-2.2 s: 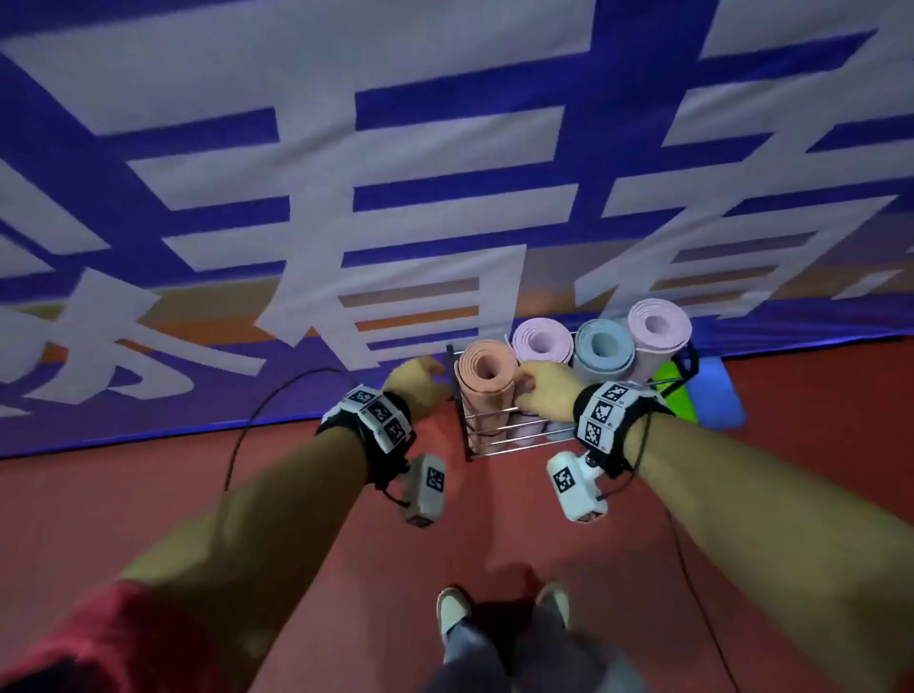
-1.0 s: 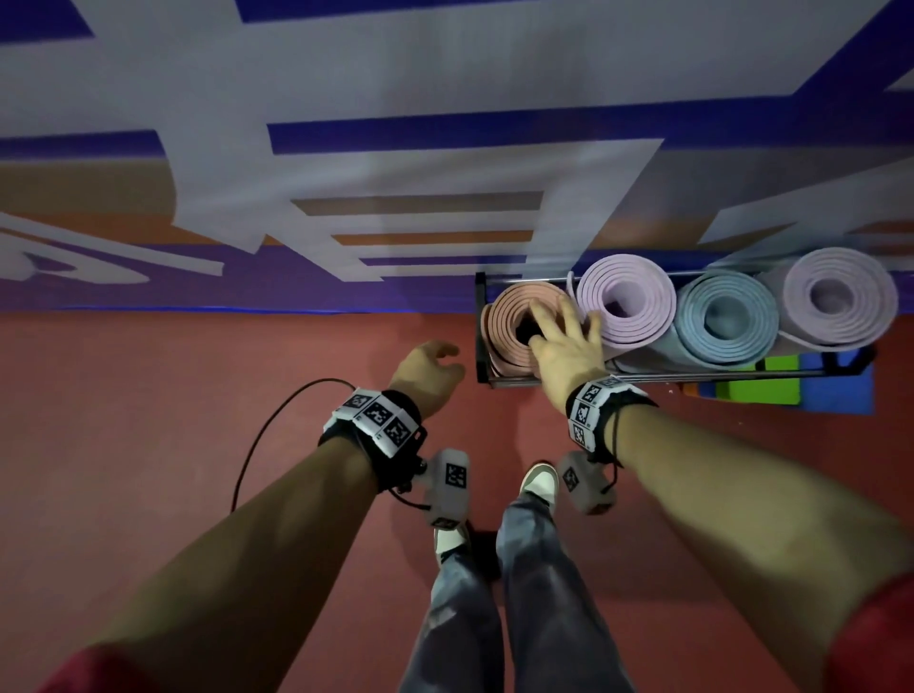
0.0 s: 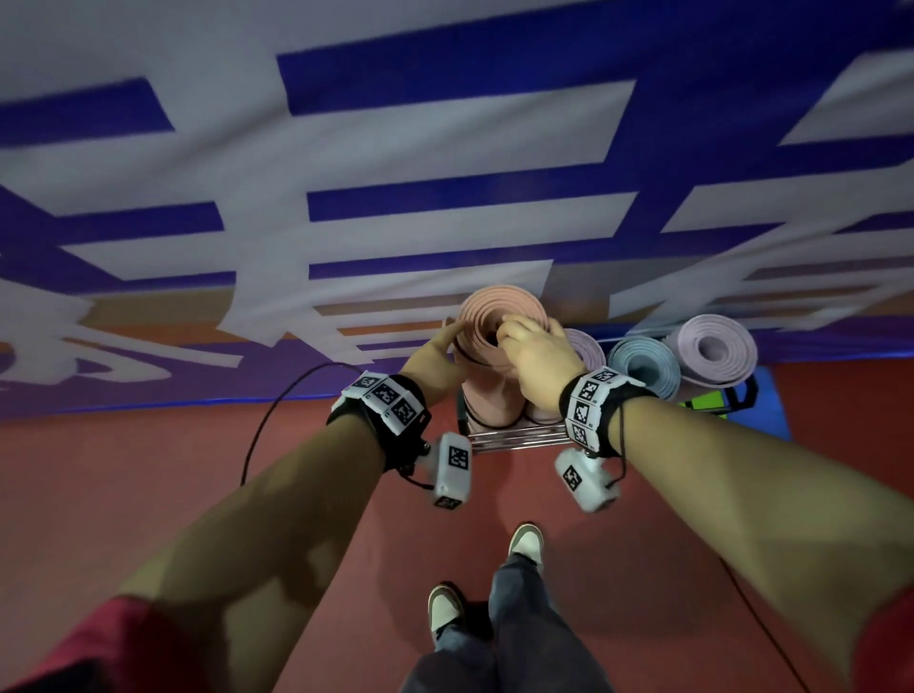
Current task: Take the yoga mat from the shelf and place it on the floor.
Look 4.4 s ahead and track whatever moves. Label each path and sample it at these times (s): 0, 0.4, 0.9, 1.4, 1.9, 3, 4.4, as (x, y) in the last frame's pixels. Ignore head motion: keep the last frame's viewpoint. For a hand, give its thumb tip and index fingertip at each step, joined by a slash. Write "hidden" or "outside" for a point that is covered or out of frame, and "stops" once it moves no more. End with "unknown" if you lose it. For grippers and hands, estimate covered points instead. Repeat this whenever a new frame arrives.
salmon-pink rolled yoga mat: (494, 364) (503, 357) (512, 373) (500, 527) outside hidden outside
left hand: (462, 368)/(463, 319) (494, 345)/(490, 309) (498, 302)/(484, 221) (574, 369)/outside outside/(328, 505) unknown
right hand: (530, 372)/(502, 351) (531, 347)/(512, 335) (529, 286)/(529, 256) (633, 149)/(671, 62) unknown

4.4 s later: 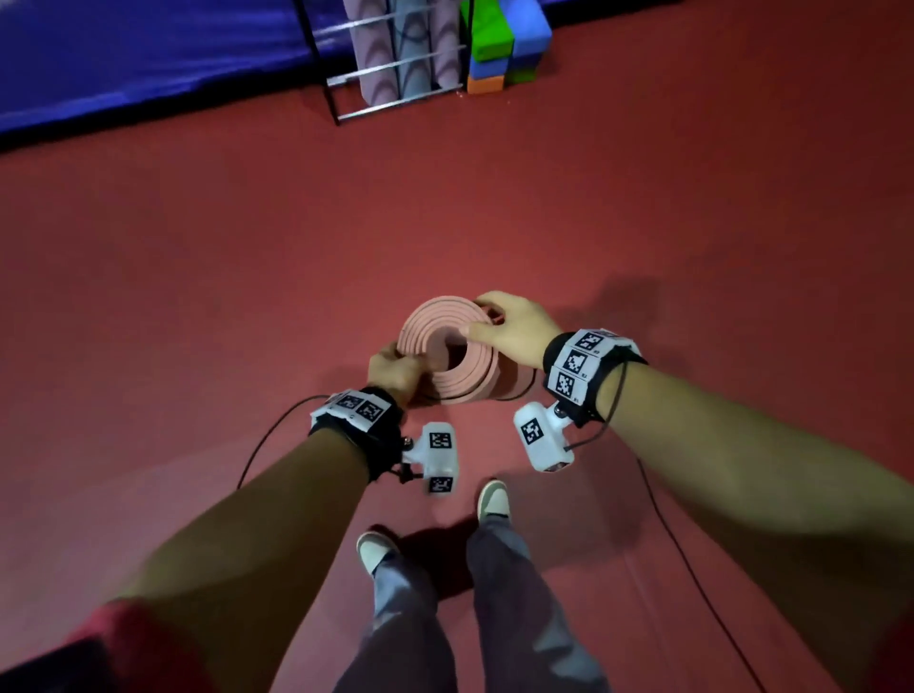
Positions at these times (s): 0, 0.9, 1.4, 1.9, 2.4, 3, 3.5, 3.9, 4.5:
salmon-pink rolled yoga mat: (460, 357) (425, 315) (395, 329) (378, 348) (391, 359) (394, 360) (383, 367) stops
left hand: (440, 365)/(428, 350) (398, 321)/(389, 319) (335, 347)/(341, 339) (292, 365)/(297, 363) (299, 384)/(301, 385) (299, 382)/(292, 382) (255, 235)/(242, 227) outside outside
right hand: (460, 328)/(472, 305) (404, 305)/(414, 278) (336, 365)/(326, 334) (305, 382)/(292, 360) (340, 387)/(330, 364) (337, 382)/(334, 358) (292, 243)/(297, 209) outside outside

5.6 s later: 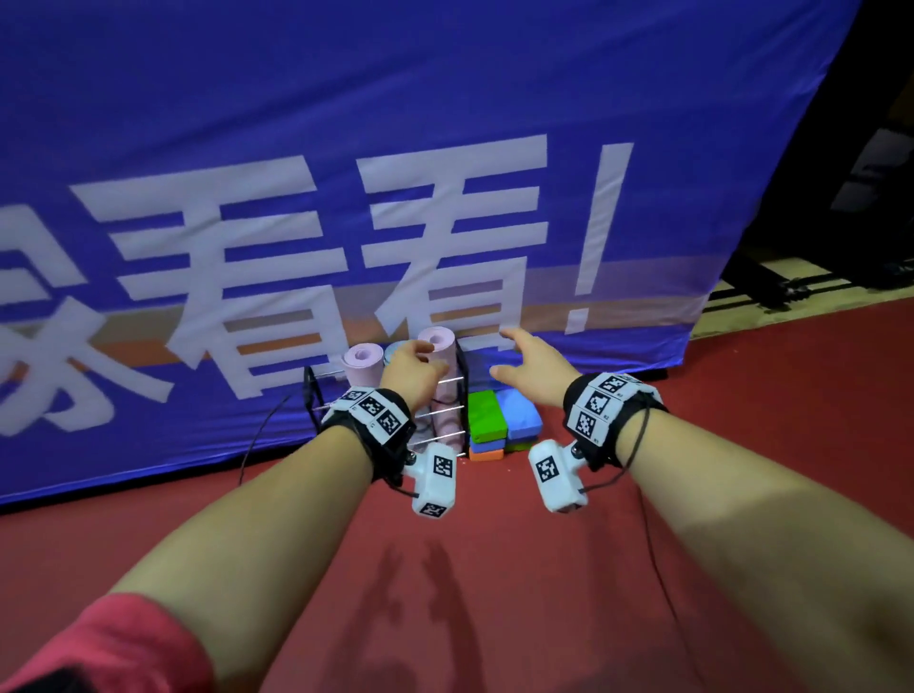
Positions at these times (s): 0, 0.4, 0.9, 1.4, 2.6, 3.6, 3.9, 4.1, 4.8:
lilac rolled yoga mat: (368, 377) (368, 377) (368, 377) (375, 396) (374, 412) (346, 345) (342, 326) (343, 318) (371, 339)
left hand: (444, 365)/(431, 351) (373, 312)/(366, 309) (352, 299)/(346, 301) (345, 327)/(343, 334) (356, 345)/(336, 364) (320, 267)/(317, 280) (319, 242)/(308, 258) (323, 229)/(318, 247) (337, 246)/(333, 261)
right hand: (492, 370)/(502, 333) (420, 307)/(425, 283) (387, 283)/(387, 273) (369, 308)/(374, 305) (368, 345)/(368, 341) (337, 283)/(329, 269) (338, 265)/(327, 250) (343, 255)/(330, 240) (366, 272)/(350, 251)

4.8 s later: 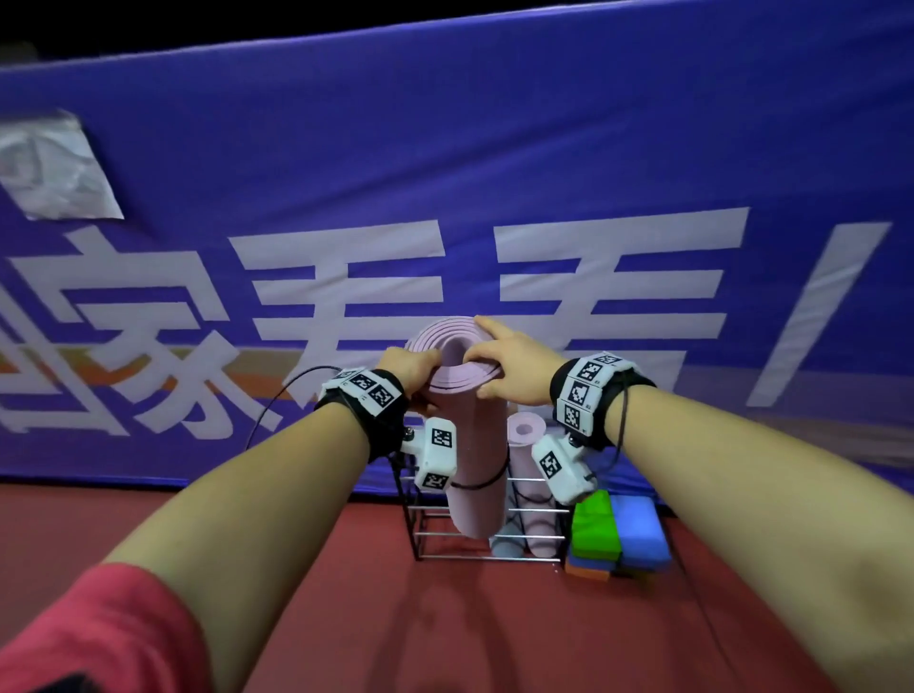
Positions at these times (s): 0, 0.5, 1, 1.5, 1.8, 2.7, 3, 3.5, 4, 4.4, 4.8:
lilac rolled yoga mat: (473, 436) outside outside hidden hidden hidden outside outside outside outside outside
left hand: (447, 360)/(439, 377) (506, 516)/(487, 527) outside unknown
right hand: (478, 396)/(463, 362) (560, 528)/(555, 450) outside unknown

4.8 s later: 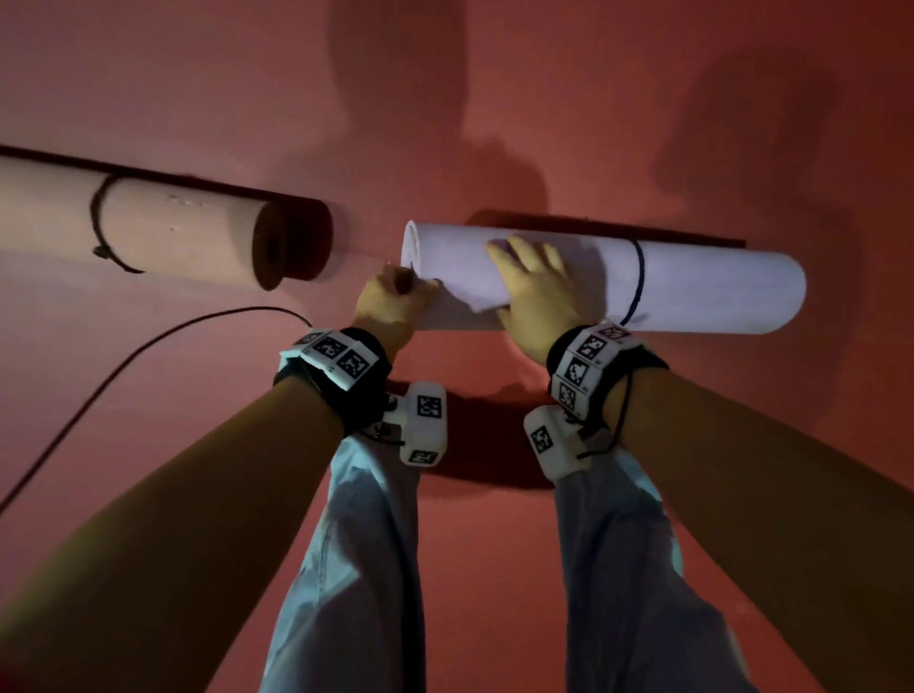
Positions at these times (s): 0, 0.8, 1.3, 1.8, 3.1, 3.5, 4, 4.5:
lilac rolled yoga mat: (607, 281) (528, 264) (560, 281) stops
left hand: (442, 280)/(422, 279) (333, 243)/(333, 253) (303, 181)/(291, 201) unknown
right hand: (508, 310)/(496, 247) (394, 271)/(393, 221) (363, 231)/(378, 166) unknown

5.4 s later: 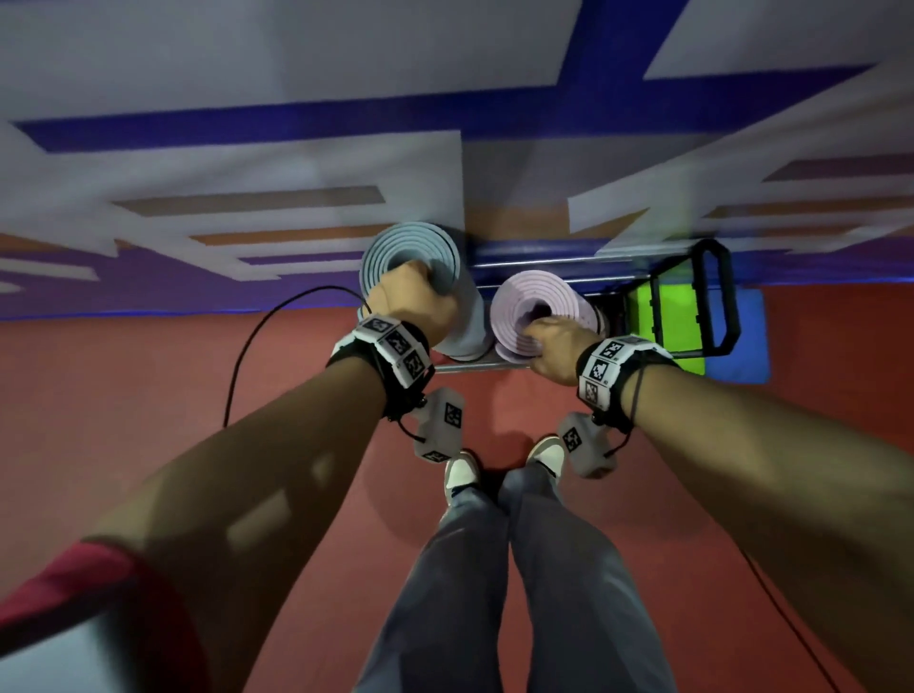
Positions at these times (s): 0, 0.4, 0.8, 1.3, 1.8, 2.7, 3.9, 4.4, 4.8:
light blue rolled yoga mat: (433, 290) (405, 273) (399, 250) (399, 216) (549, 246) outside outside outside outside
pale lilac rolled yoga mat: (546, 317) (502, 316) (533, 340) stops
left hand: (452, 283)/(434, 282) (404, 272)/(391, 278) (346, 231)/(323, 218) outside/(55, 20) unknown
right hand: (533, 360)/(524, 338) (503, 332)/(486, 289) (415, 243)/(379, 83) (381, 115)/outside unknown

